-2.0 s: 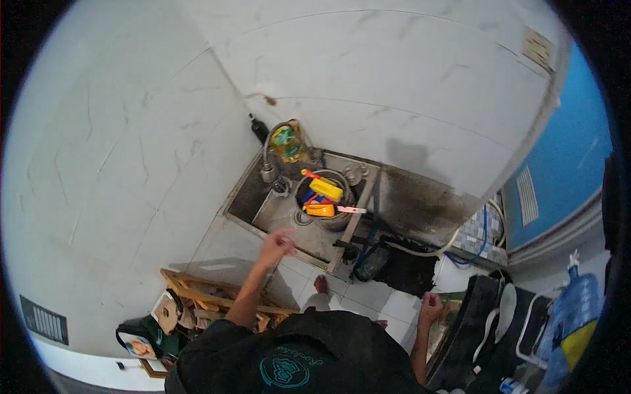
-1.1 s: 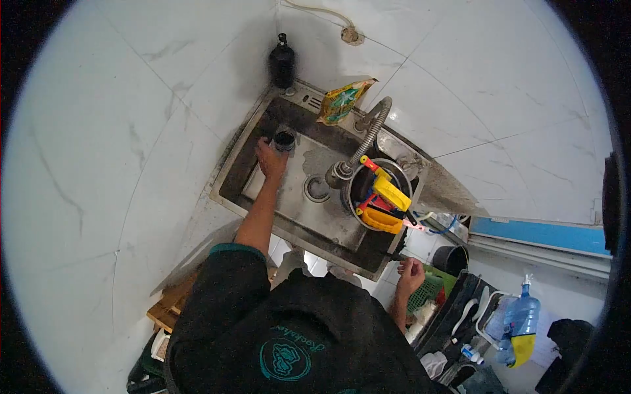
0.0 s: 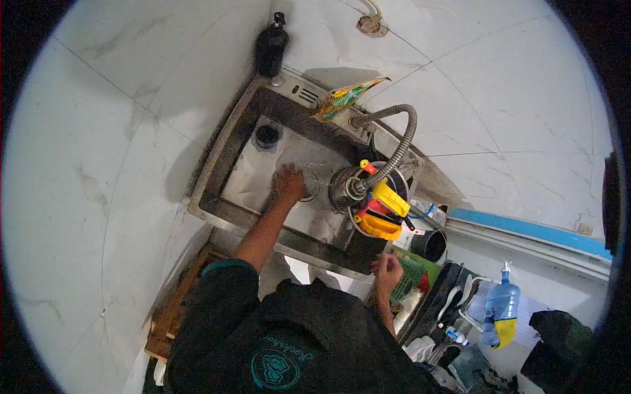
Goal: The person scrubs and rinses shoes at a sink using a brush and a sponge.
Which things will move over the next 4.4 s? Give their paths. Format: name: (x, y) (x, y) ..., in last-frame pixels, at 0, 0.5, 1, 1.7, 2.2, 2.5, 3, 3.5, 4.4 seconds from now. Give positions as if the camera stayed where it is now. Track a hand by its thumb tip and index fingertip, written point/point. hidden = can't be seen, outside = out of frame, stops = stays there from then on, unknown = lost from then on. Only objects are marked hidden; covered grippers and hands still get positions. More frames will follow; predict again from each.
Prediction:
bucket of cleaning brushes: (375, 201) (370, 201) (376, 201) (368, 218) stops
flexible metal faucet: (401, 150) (401, 150) (401, 150) (401, 150) (379, 148) (360, 138) (379, 138) stops
round metal drain cover: (391, 179) (391, 179) (391, 179) (391, 179) (391, 179) (391, 179) (366, 177) (361, 176) (413, 159)
left hand: (303, 186)/(300, 169) (285, 193)/(278, 179) (336, 205)/(335, 192) (344, 232)/(343, 198) (320, 215)/(322, 200) (303, 215)/(304, 201) (306, 228)/(306, 217) stops
right hand: (384, 254)/(378, 258) (362, 223)/(361, 219) (373, 221)/(368, 216) (364, 242)/(361, 235) (383, 273)/(376, 274) (422, 226)/(422, 224) (366, 183)/(361, 176) (362, 183)/(360, 176) (419, 170)/(420, 164)

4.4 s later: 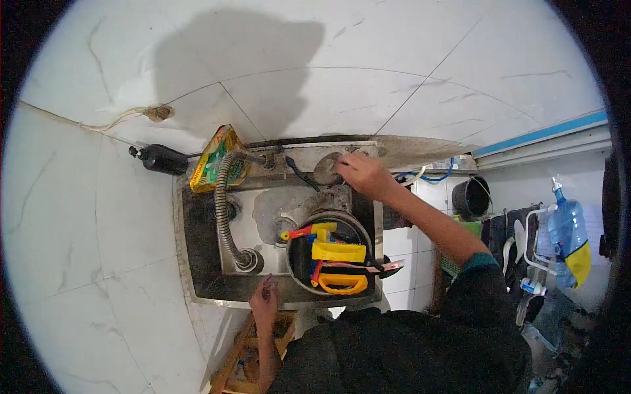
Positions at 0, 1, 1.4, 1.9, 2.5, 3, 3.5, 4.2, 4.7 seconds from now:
flexible metal faucet: (221, 205) (221, 205) (221, 205) (221, 205) (221, 205) (223, 221) (303, 179) (312, 158) (315, 162)
left hand: (274, 285)/(270, 277) (263, 290)/(252, 277) (269, 286)/(256, 272) (272, 294)/(264, 284) (296, 282)/(286, 273) (246, 286)/(240, 273) (272, 278)/(266, 267) (274, 278)/(270, 267) (304, 288)/(279, 267)
right hand: (348, 173)/(343, 168) (292, 259)/(295, 253) (428, 154)/(426, 144) unknown

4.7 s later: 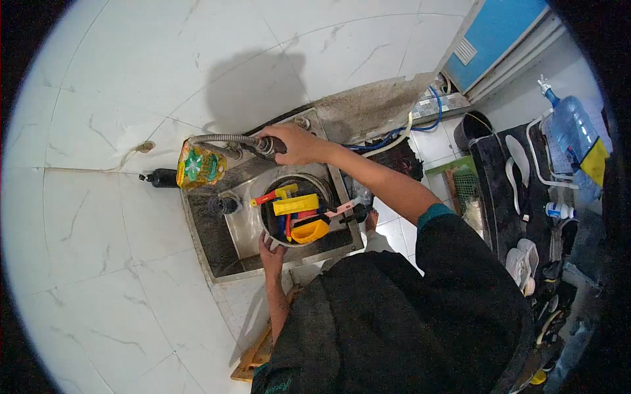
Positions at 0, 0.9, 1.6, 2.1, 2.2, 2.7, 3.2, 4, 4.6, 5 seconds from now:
bucket of cleaning brushes: (296, 210) (298, 209) (293, 180) (286, 189) (285, 189) (283, 190) (290, 183) stops
flexible metal faucet: (229, 139) (212, 156) (192, 200) (197, 195) stops
thin black brush: (256, 154) (256, 154) (256, 154) (256, 154) (252, 152) (251, 136) (250, 139) (263, 134) stops
left hand: (283, 244)/(262, 232) (302, 231)/(289, 224) (298, 205)/(289, 199) (297, 217)/(268, 211) (295, 223)/(269, 214) (282, 237)/(269, 229) (313, 205)/(287, 196) (311, 206)/(300, 197) (303, 214)/(284, 209) (318, 316)/(319, 313)
right hand: (279, 158)/(262, 137) (264, 184)/(248, 159) (219, 237)/(213, 210) (245, 167)/(242, 160) (253, 155)/(252, 143) (258, 144)/(256, 134) (256, 146)/(255, 138) (288, 136)/(288, 129) (280, 148)/(278, 142) (292, 251)/(294, 249)

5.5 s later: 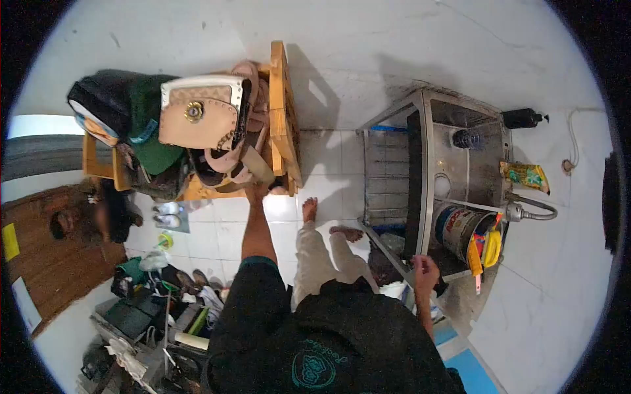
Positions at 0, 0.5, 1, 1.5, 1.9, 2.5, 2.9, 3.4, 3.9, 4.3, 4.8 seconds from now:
black strap shoe with tan sole: hidden hidden (253, 232) (286, 242) (358, 234) (416, 205) (415, 197) (445, 165) (452, 126) (454, 120) (447, 118)
left hand: (269, 180)/(259, 178) (265, 179)/(269, 179) (248, 239)/(252, 245) (262, 238)/(262, 242) (342, 229)/(344, 230) (421, 203)/(412, 202) (403, 198)/(395, 201) (441, 169)/(423, 163) (447, 130)/(439, 112) (450, 125)/(441, 110) (441, 118)/(436, 109)
right hand: (418, 259)/(416, 259) (390, 258)/(390, 258) (489, 303)/(487, 298) (517, 348)/(519, 346) (533, 378)/(535, 383) unknown

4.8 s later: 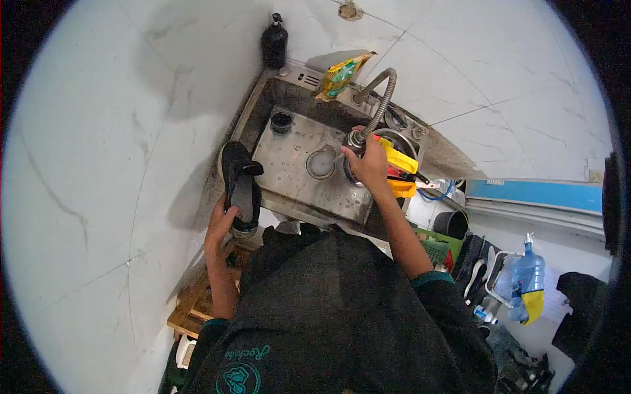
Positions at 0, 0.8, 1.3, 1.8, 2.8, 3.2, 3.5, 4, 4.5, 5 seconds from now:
round sink drain strainer: (321, 164) (321, 164) (321, 164) (320, 165) (316, 168) (321, 165) (326, 173) (327, 174) (325, 180) (327, 181)
left hand: (236, 207)/(230, 192) (220, 197)/(218, 190) (222, 193)/(221, 185) stops
right hand: (343, 149)/(357, 130) (342, 149)/(360, 132) (345, 151)/(364, 138) (319, 177)/(322, 172) (316, 176)/(317, 173) (323, 173)/(324, 171) (329, 184)/(331, 182) (331, 185)/(333, 184) (328, 182)/(329, 180) (339, 181)/(337, 181)

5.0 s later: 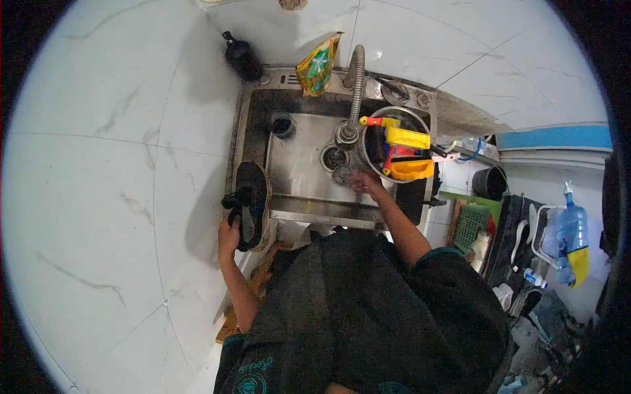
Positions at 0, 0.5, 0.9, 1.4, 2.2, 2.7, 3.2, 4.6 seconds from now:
black strap shoe with tan sole: (250, 205) (250, 205) (250, 205) (251, 205) (250, 204) (251, 204) (250, 204) (290, 169)
round sink drain strainer: (343, 175) (341, 177) (341, 177) (341, 177) (341, 177) (336, 159) stops
left hand: (237, 216)/(236, 209) (238, 216)/(236, 210) (236, 216)/(233, 209) (236, 217)/(231, 208) (238, 217)/(235, 208) (237, 216)/(233, 209) (236, 217)/(231, 210) (274, 176)/(277, 171)
right hand: (355, 172)/(353, 172) (354, 178)/(356, 172) (329, 163)/(332, 145) (338, 160)/(341, 148) (347, 177)/(349, 173) (343, 166)/(345, 164) (340, 164)/(341, 156) (336, 149)/(334, 147)

